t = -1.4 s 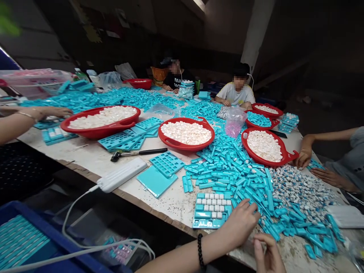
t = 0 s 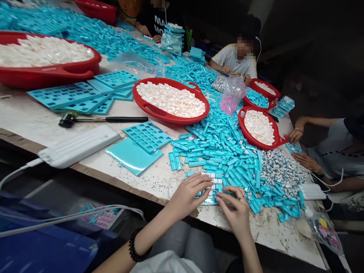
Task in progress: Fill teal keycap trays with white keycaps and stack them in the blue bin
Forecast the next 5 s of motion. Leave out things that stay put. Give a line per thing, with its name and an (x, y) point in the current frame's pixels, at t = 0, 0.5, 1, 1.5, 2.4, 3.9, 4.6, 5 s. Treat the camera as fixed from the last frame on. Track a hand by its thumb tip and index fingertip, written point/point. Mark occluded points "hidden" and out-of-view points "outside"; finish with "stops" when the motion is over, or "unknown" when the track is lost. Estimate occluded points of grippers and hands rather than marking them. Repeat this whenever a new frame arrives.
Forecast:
white keycap: hidden hidden hidden hidden hidden hidden (226, 180) (217, 192)
left hand: (210, 189)/(216, 186) (209, 189)/(214, 187) (209, 190)/(214, 188) (208, 189)/(215, 182) (207, 189)/(213, 179) (206, 188)/(202, 194) (206, 188)/(210, 188) (207, 189)/(214, 187)
right hand: (219, 197)/(216, 195) (218, 199)/(215, 194) (217, 199)/(215, 199) (218, 195)/(214, 192) (218, 195)/(214, 192) (241, 144)/(240, 143) (226, 180)/(224, 178) (217, 196)/(216, 192)

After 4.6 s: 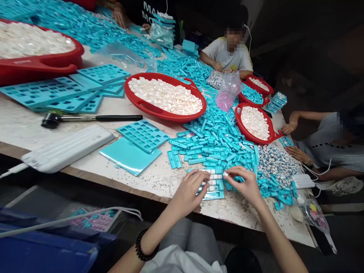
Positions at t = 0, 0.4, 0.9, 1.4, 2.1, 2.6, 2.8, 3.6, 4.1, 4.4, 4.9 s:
white keycap: (226, 175) (218, 187) (216, 187) hidden hidden hidden hidden hidden hidden hidden hidden
left hand: (207, 183)/(211, 183) (208, 185)/(214, 182) (208, 184)/(214, 183) (208, 185)/(214, 184) (210, 196)/(220, 190) (209, 197)/(222, 189) (209, 197)/(219, 190) (207, 187)/(211, 169) (203, 184)/(207, 169) (202, 184)/(206, 169) (207, 189)/(210, 174)
right hand: (226, 175)/(224, 173) (218, 191)/(217, 187) (218, 190)/(214, 187) (218, 190)/(216, 186) (214, 187)/(213, 187) (216, 188)/(213, 187) (221, 189)/(216, 184) (219, 188)/(234, 177) (214, 183)/(218, 176) (214, 180)/(216, 174) (249, 193)/(248, 191)

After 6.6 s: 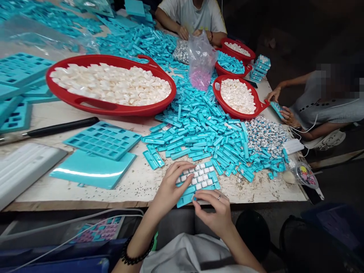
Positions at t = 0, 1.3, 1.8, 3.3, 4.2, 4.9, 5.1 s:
small key switch: (195, 199) hidden (181, 202) stops
white keycap: hidden hidden hidden (166, 126) (179, 212) (183, 187) (186, 194)
left hand: (192, 173)/(196, 167) (186, 171)/(190, 167) (183, 171)/(179, 173) (167, 127)/(169, 125) (183, 214)/(180, 209) (175, 218)/(179, 218) (177, 216)/(185, 218)
right hand: (197, 201)/(192, 197) (184, 205)/(174, 205) (195, 191)/(192, 191) (212, 191)/(219, 206) (187, 216)/(178, 213) (187, 192)/(185, 190) (188, 195)/(186, 194)

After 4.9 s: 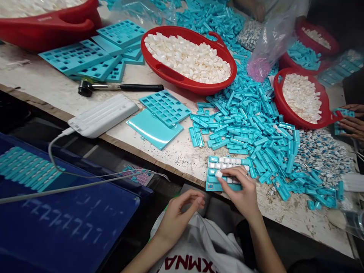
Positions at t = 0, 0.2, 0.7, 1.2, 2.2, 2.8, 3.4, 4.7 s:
white keycap: (219, 174) (219, 182) (211, 192) hidden hidden hidden hidden (209, 194)
left hand: (204, 198)/(205, 200) (206, 198)/(211, 202) (207, 189)/(215, 202) (214, 191)/(216, 206) (219, 198)/(216, 204) (217, 193)/(213, 205) (220, 194)/(214, 204) (217, 194)/(212, 206)
right hand: (221, 180)/(221, 178) (222, 184)/(220, 181) (215, 194)/(212, 191) (214, 195)/(210, 193) (215, 200)/(211, 196) (216, 197)/(211, 195) (217, 199)/(211, 196) (278, 191)/(277, 188)

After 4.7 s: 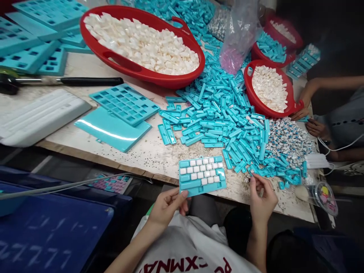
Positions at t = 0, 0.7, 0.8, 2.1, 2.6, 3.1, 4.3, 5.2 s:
white keycap: (184, 193) (178, 182) (178, 182) (178, 182) (178, 182) hidden hidden hidden
small key switch: (252, 173) (249, 175) (227, 180) (195, 182) hidden hidden hidden hidden
long teal spacebar keycap: (192, 184) (186, 175) (186, 175) (186, 175) (186, 175) hidden (194, 178) (190, 175)
left hand: (191, 192)/(187, 203) (179, 195)/(186, 194) (180, 197)/(186, 203) (173, 219)/(156, 233) unknown
right hand: (251, 179)/(250, 176) (248, 179)/(249, 175) (230, 184)/(229, 180) (198, 186)/(192, 183) (198, 187)/(192, 183) (198, 189)/(192, 182) (205, 186)/(205, 175) (202, 187)/(197, 182)

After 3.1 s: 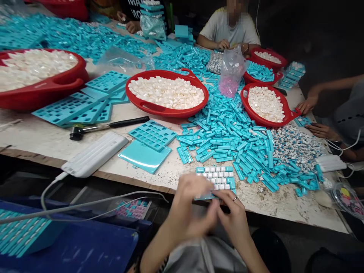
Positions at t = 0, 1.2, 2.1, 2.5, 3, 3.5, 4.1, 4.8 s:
left hand: (211, 179)/(207, 171) (204, 190)/(207, 187) (205, 200)/(211, 195) (205, 201)/(215, 193) (204, 201)/(215, 196) (204, 199)/(215, 195) (207, 196)/(212, 194) (208, 202)/(213, 199)
right hand: (217, 199)/(211, 193) (223, 195)/(221, 185) (220, 197)/(215, 192) (224, 198)/(216, 190) (223, 200)/(215, 193) (222, 197)/(216, 192) (224, 196)/(217, 191) (224, 198)/(220, 195)

